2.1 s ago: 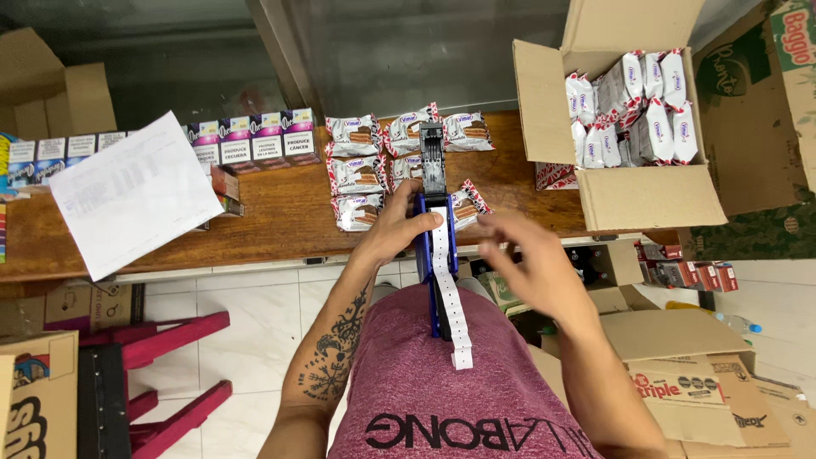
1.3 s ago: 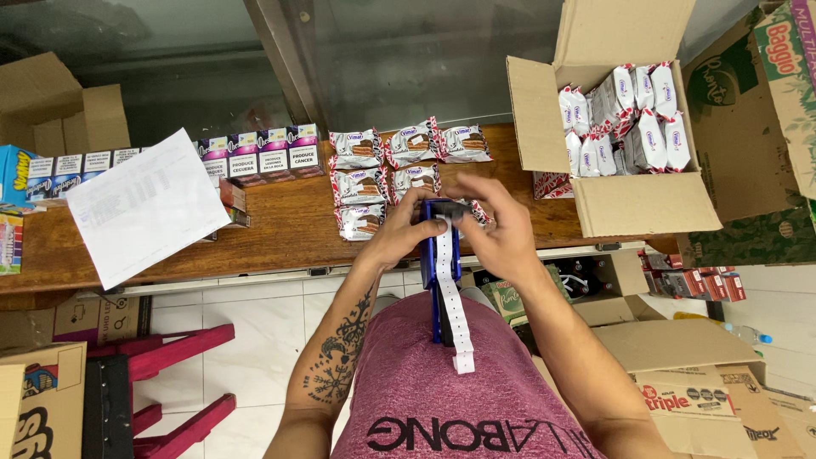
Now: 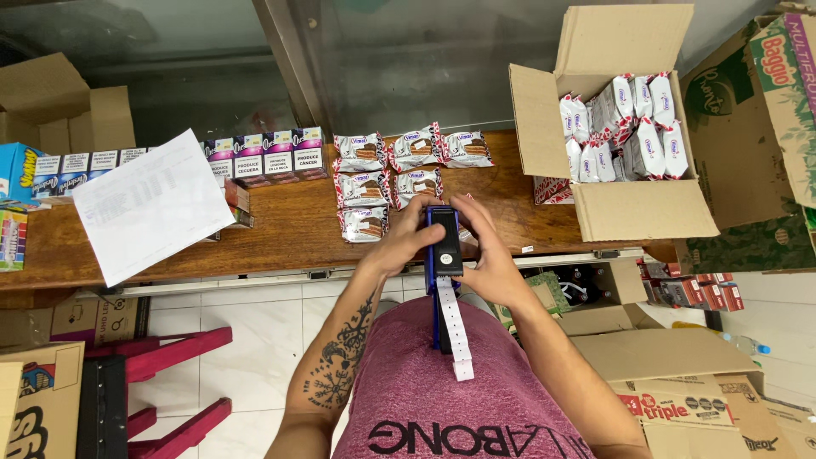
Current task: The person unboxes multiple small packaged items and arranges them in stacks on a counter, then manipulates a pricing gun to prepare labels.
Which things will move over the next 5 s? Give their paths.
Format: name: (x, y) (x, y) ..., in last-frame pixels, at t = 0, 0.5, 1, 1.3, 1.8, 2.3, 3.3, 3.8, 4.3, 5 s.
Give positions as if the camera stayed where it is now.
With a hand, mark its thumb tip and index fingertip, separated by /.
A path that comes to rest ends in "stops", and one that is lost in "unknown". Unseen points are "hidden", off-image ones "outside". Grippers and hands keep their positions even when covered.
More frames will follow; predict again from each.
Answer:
blue pricing gun: (442, 252) (442, 253) (443, 252) (445, 254) (445, 254) (445, 257) (440, 255) (449, 234) (496, 262) (497, 267)
left hand: (450, 236)/(446, 206) (451, 235)/(446, 206) (456, 246)/(447, 207) (454, 252)/(447, 210) (453, 254)/(446, 206) (448, 261)/(447, 205) (446, 263)/(443, 199) (410, 241)/(437, 162) (463, 272)/(460, 224) (477, 299)/(454, 251)
right hand: (443, 265)/(451, 198) (451, 271)/(456, 207) (453, 242)/(465, 199) (450, 251)/(453, 202) (449, 271)/(454, 201) (457, 262)/(453, 203) (441, 296)/(463, 203) (450, 287)/(433, 284) (480, 318)/(457, 284) (482, 329)/(451, 307)

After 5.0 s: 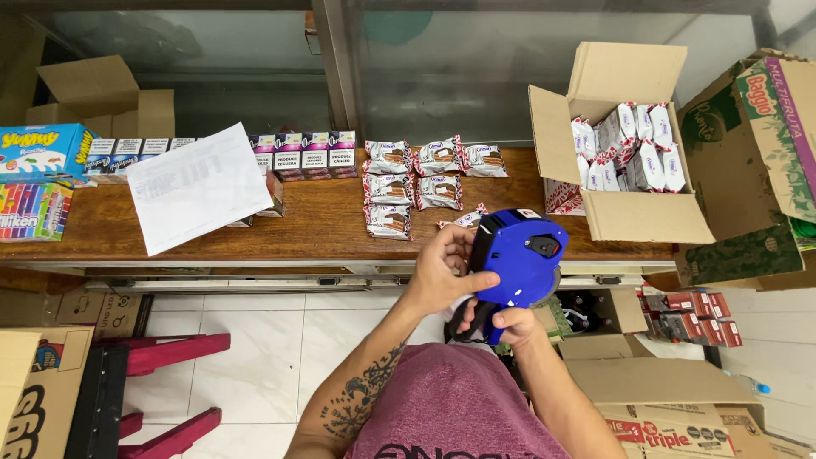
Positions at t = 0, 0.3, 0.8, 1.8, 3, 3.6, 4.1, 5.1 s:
blue pricing gun: (514, 261) (511, 264) (539, 278) (524, 275) (505, 257) (512, 249) (546, 265) (480, 259)
white and red snack packet: (465, 223) (465, 223) (465, 223) (461, 227) (388, 153) stops
left hand: (499, 281)/(477, 241) (481, 285)/(464, 241) (464, 262)/(455, 224) (456, 246)/(455, 219) (381, 173)/(384, 138) (538, 154)/(544, 147) (643, 142)/(623, 128) (418, 209)/(426, 191)
right hand: (495, 324)/(467, 303) (484, 321)/(458, 295) (513, 324)/(508, 300) (517, 323)/(509, 310) (492, 300)/(489, 294) (497, 295)/(504, 285) (536, 314)/(535, 294) (467, 310)/(472, 286)

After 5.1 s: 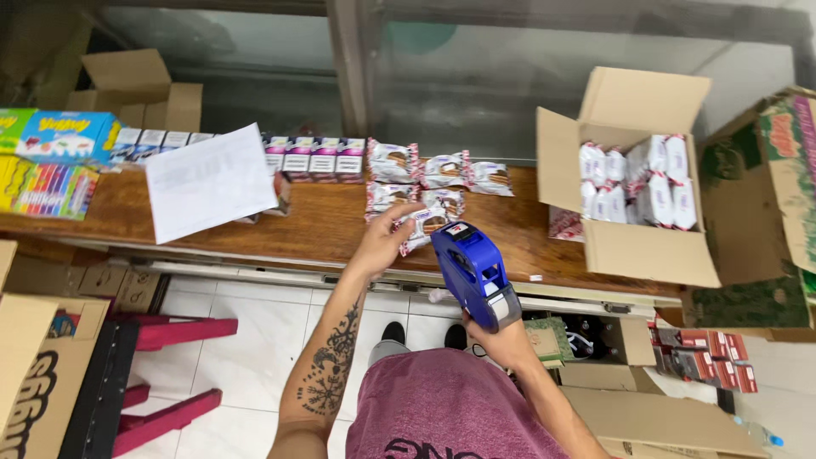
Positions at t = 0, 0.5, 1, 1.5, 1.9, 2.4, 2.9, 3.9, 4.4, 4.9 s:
blue pricing gun: (474, 277) (444, 280) (479, 284) (482, 279) (504, 276) (544, 303) (543, 304) (493, 279) (467, 273) (461, 270)
white and red snack packet: (421, 226) (383, 217) (386, 199) (394, 195) stops
white and red snack packet: hidden hidden hidden hidden hidden hidden (653, 197) (422, 213) (404, 231) (406, 234)
left hand: (413, 222)/(424, 205) (365, 213)/(377, 197) (374, 196)/(363, 184) (388, 188)/(366, 180) (488, 190)/(480, 178) (638, 195)/(671, 203) (649, 205)/(645, 197) (415, 217)/(402, 204) (423, 203)/(432, 201) (434, 211)/(442, 211)
right hand: (455, 327)/(464, 303) (443, 330)/(438, 315) (469, 334)/(462, 317) (467, 327)/(465, 313) (478, 321)/(483, 313) (517, 345)/(522, 338) (521, 350)/(527, 348) (469, 323)/(466, 309) (456, 316)/(453, 306) (460, 319)/(452, 298)

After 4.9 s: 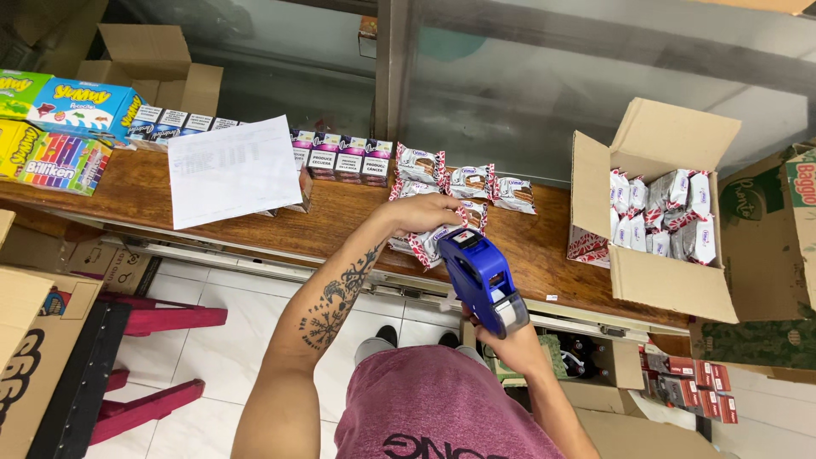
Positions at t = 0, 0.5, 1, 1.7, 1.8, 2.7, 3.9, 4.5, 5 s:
blue pricing gun: (482, 282) (502, 287) (503, 284) (502, 284) (502, 285) (533, 297) (563, 328) (508, 287) (489, 276)
white and red snack packet: (431, 241) (427, 227) (392, 196) (413, 237) stops
white and red snack packet: hidden hidden hidden hidden hidden hidden (637, 206) (467, 231) (469, 224)
left hand: (462, 221)/(467, 221) (442, 210)/(439, 209) (387, 190)/(374, 171) (410, 226)/(390, 221) (407, 224)/(389, 224) (575, 209)/(572, 193) (645, 226)/(662, 191) (462, 219)/(467, 210) (455, 212)/(466, 206)
right hand: (478, 330)/(470, 309) (498, 337)/(491, 322) (495, 333)/(489, 318) (494, 331)/(490, 320) (493, 331)/(490, 319) (518, 344)/(518, 330) (539, 370)/(547, 356) (483, 333)/(489, 320) (475, 323)/(483, 314)

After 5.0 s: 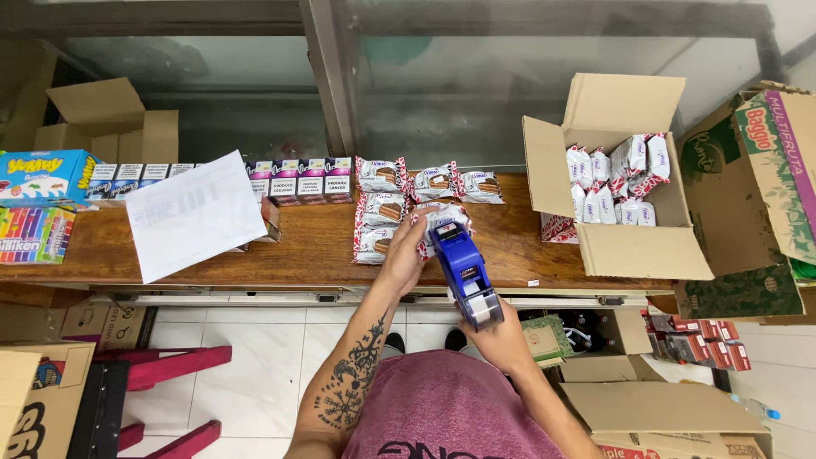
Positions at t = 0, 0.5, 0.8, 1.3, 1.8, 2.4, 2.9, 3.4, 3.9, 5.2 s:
blue pricing gun: (464, 274) (498, 286) (503, 287) (505, 287) (506, 287) (505, 287) (511, 290) (530, 304) (541, 298) (467, 282)
white and red snack packet: (440, 224) (431, 198) (442, 168) (438, 177) (443, 180) (438, 181) (432, 177) stops
white and red snack packet: hidden hidden hidden hidden hidden hidden hidden (637, 160) (612, 158) (429, 238)
left hand: (420, 217)/(431, 209) (425, 195)/(428, 183) (443, 158)/(435, 154) (434, 172)/(419, 168) (439, 204)/(446, 170) (438, 204)/(456, 153) (575, 168)/(583, 153) (648, 171)/(633, 163) (606, 172)/(614, 114) (416, 235)/(421, 224)
right hand: (457, 323)/(465, 313) (491, 335)/(487, 324) (495, 332)/(491, 324) (497, 333)/(495, 323) (498, 331)/(496, 322) (497, 332)/(494, 323) (504, 339)/(509, 333) (518, 352)/(527, 325) (529, 348)/(530, 332) (464, 329)/(468, 322)

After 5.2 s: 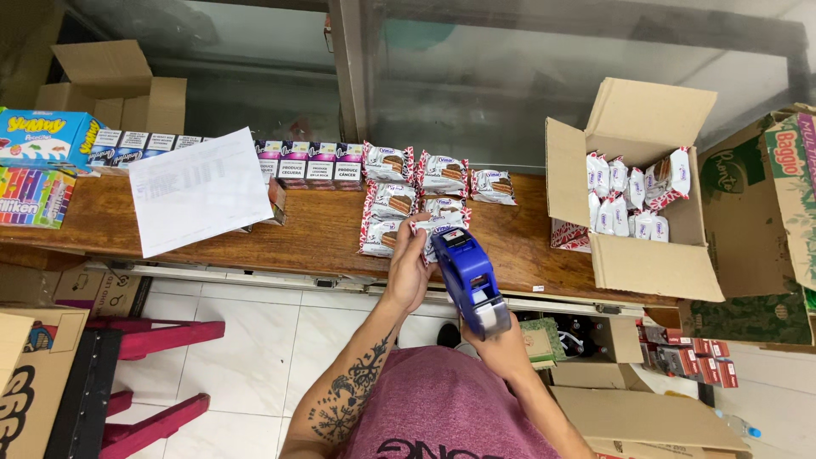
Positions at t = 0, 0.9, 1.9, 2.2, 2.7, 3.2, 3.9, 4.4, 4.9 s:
blue pricing gun: (469, 282) (525, 298) (523, 298) (520, 297) (524, 296) (549, 318) (537, 320) (524, 315) (511, 291)
white and red snack packet: (436, 235) (458, 256) (452, 207) (450, 205) (443, 205) stops
white and red snack packet: (677, 175) (677, 175) (677, 175) (677, 175) (677, 175) (682, 173) (516, 226) (480, 254) (479, 255)
left hand: (424, 231)/(429, 219) (457, 256)/(433, 230) (449, 232)/(454, 209) (446, 233)/(451, 207) (605, 194)/(605, 189) (705, 202)/(688, 181) (503, 245)/(523, 227) (480, 288)/(478, 272) (475, 281)/(467, 238)
right hand: (462, 328)/(467, 322) (507, 343)/(504, 332) (508, 344)/(503, 331) (505, 345)/(500, 333) (511, 347)/(509, 338) (533, 366)/(539, 356) (524, 366)/(522, 352) (508, 360)/(503, 351) (494, 344)/(500, 341)

